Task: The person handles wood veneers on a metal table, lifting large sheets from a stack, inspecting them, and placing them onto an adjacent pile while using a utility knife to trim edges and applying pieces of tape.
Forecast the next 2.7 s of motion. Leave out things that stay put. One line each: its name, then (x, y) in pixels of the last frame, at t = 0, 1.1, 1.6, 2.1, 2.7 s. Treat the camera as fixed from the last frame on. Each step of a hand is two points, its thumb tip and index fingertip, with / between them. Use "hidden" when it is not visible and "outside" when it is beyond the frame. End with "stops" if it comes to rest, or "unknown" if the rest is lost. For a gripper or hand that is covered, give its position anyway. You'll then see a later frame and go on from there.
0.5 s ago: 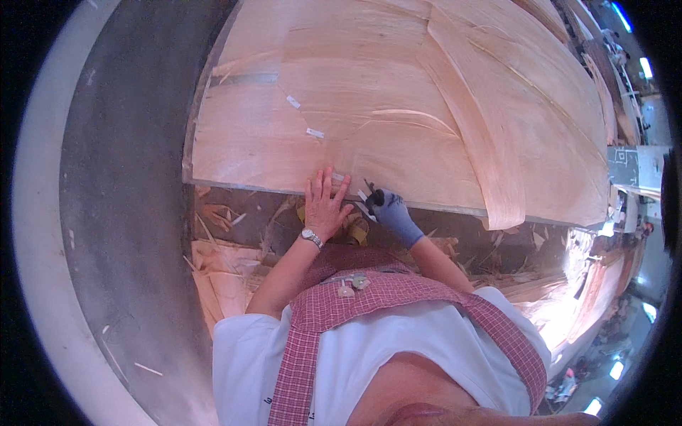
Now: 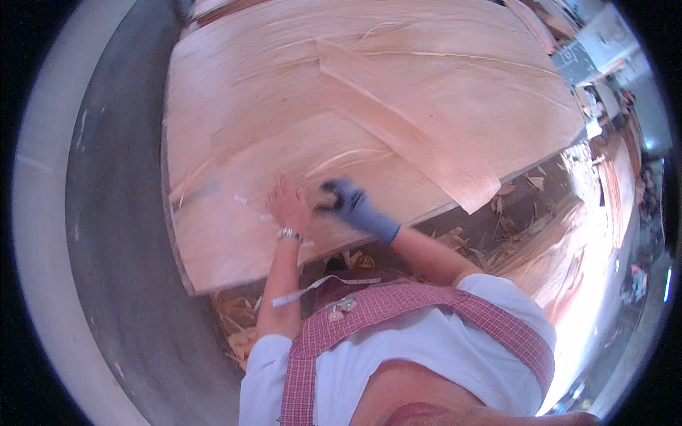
long wood veneer strip: (410, 128) (457, 127) (490, 121) (546, 131) (577, 94)
utility knife: (325, 206) (506, 134) (537, 173) (582, 160) (607, 107)
left hand: (296, 189)/(282, 173) (437, 72)/(438, 72) (435, 31)/(433, 34) (488, 67)/(487, 67) (521, 84)/(521, 81)
right hand: (325, 213)/(328, 191) (500, 147)/(495, 133) (530, 185)/(528, 184) (578, 167)/(580, 164) (606, 110)/(608, 106)

